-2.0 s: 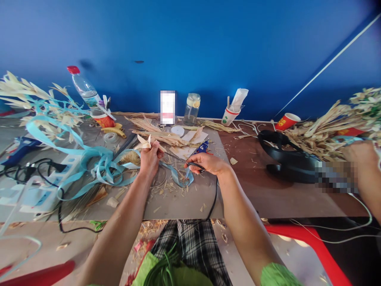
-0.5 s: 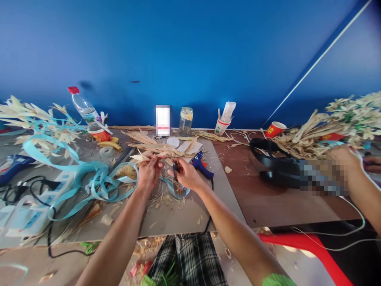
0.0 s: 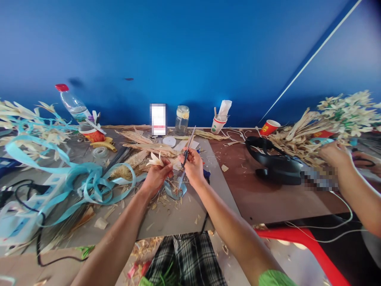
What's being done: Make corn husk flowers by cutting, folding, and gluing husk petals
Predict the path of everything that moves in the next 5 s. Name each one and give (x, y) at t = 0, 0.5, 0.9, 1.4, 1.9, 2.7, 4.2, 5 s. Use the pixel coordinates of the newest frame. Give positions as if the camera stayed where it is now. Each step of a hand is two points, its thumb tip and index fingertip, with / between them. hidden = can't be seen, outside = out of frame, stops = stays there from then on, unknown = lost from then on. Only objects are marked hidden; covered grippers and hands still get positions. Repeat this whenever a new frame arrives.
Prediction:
corn husk flower: (156, 160) (158, 161) (150, 160) (150, 159) (149, 159) (147, 159) (148, 159) (150, 159)
black-handled scissors: (188, 149) (192, 153) (172, 165) (170, 166) (169, 166) (174, 164) (167, 160) (173, 156)
small corn husk petal piece: (177, 163) (178, 162) (168, 158) stops
left hand: (174, 165)/(170, 164) (174, 166)/(170, 167) (169, 161)/(166, 162) stops
right hand: (179, 155)/(183, 149) (186, 152)/(189, 148) (169, 168)/(170, 159) (167, 169)/(167, 161) (166, 170)/(166, 161) (169, 165)/(169, 161) (171, 171)/(171, 156) (171, 170)/(170, 159)

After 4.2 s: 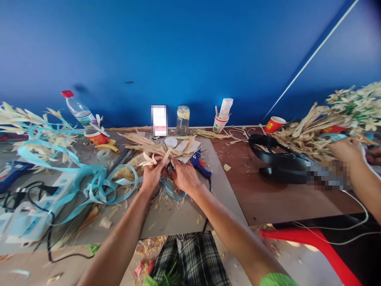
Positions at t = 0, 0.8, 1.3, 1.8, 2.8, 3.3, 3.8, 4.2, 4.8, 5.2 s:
corn husk flower: (149, 160) (152, 160) (157, 161) (157, 160) (168, 157) (171, 157) (176, 160) (178, 163) (169, 158) (172, 158)
small corn husk petal piece: (167, 156) (168, 156) (170, 158) (172, 158) (178, 160) (181, 159) (189, 151) (189, 155) hidden hidden
left hand: (166, 160)/(165, 161) (168, 161)/(166, 162) (170, 163)/(169, 166) (170, 163)/(169, 167) (174, 165)/(173, 168) (177, 165)/(175, 171) (172, 163)/(176, 168) (174, 168)/(176, 173) (169, 164)/(166, 162) (171, 165)/(170, 162)
right hand: (172, 171)/(173, 157) (173, 170)/(172, 160) (174, 165)/(173, 157) (174, 163)/(171, 158) (180, 157)/(181, 160) (183, 159)/(182, 162) (190, 152)/(190, 157) (189, 155)/(189, 160) (179, 154)/(183, 162) (178, 156)/(181, 163)

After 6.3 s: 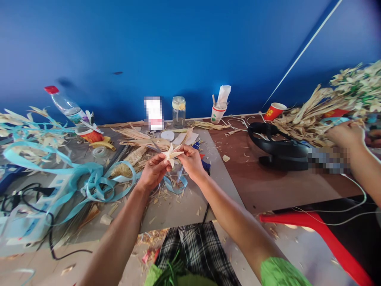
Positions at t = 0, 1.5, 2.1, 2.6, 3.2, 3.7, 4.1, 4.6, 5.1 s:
corn husk flower: (171, 154) (163, 153) (149, 147) (150, 146) (147, 144) stops
blue hot glue gun: (198, 151) (198, 151) (192, 153) (193, 145) (183, 146) (175, 155) (174, 155) (177, 153) (179, 150)
left hand: (168, 161)/(168, 158) (162, 159)/(160, 158) (154, 156)/(151, 158) (153, 155)/(151, 156) (150, 151)/(147, 154) stops
right hand: (174, 152)/(176, 156) (192, 144)/(194, 143) (193, 163)/(201, 152) (194, 151)/(197, 149) (177, 158)/(174, 152) (168, 164)/(168, 164) (169, 163)/(171, 166) (171, 161)/(173, 162) (175, 158)/(171, 158)

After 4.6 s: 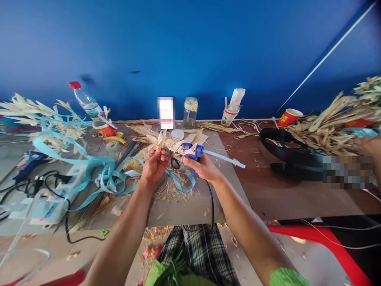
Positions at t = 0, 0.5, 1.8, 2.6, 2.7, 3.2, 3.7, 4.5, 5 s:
blue hot glue gun: (192, 151) (195, 148) (191, 150) (191, 150) (190, 152) (191, 151) (192, 151) (191, 151) (200, 144)
right hand: (183, 159)/(184, 161) (188, 156)/(182, 157) (183, 158)/(184, 160) (183, 159)/(186, 160) (182, 160)/(185, 161) (183, 159)/(186, 161) (183, 159)/(187, 161) (182, 160)/(186, 161) (191, 149)/(193, 152)

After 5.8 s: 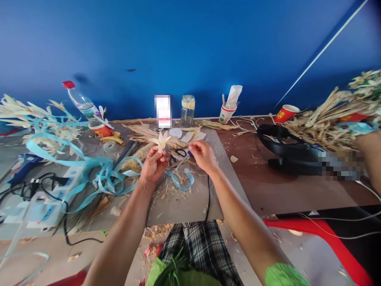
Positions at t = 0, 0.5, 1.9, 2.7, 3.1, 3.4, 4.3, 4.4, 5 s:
corn husk flower: (161, 141) (172, 147) (182, 151) (179, 155) (178, 156) (178, 156) (175, 155) stops
left hand: (163, 151)/(159, 153) (172, 153)/(168, 152) (178, 159)/(178, 152) (172, 159)/(174, 164) (172, 160)/(173, 166) (171, 161)/(172, 166) (172, 160)/(174, 163) stops
right hand: (189, 147)/(188, 146) (175, 155)/(171, 153) (189, 146)/(188, 150) (186, 149)/(185, 154) (185, 152)/(185, 153) (185, 151)/(184, 152) (191, 145)/(185, 153) (192, 144)/(186, 151) (177, 160)/(177, 157)

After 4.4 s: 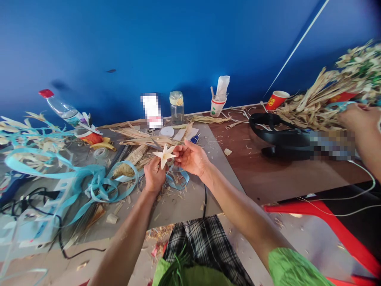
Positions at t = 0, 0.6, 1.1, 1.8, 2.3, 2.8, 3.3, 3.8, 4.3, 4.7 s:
corn husk flower: (166, 154) (166, 153) (173, 149) (169, 152) (167, 151) (168, 153) (169, 150) (153, 144) (151, 143) (147, 143)
left hand: (164, 160)/(167, 162) (165, 159)/(167, 162) (173, 160)/(173, 155) (166, 158)/(164, 155) (169, 159)/(167, 155) (170, 159)/(171, 159) (171, 157)/(173, 159) (159, 151)/(161, 151) (156, 150)/(158, 152) (151, 149)/(155, 151)
right hand: (181, 143)/(176, 151) (168, 160)/(167, 157) (172, 155)/(173, 154) (169, 158)/(168, 157) (170, 156)/(169, 157) (169, 157)/(168, 155) (169, 156)/(169, 153) (187, 149)/(191, 144) (190, 158)/(196, 148) (191, 147)/(194, 147)

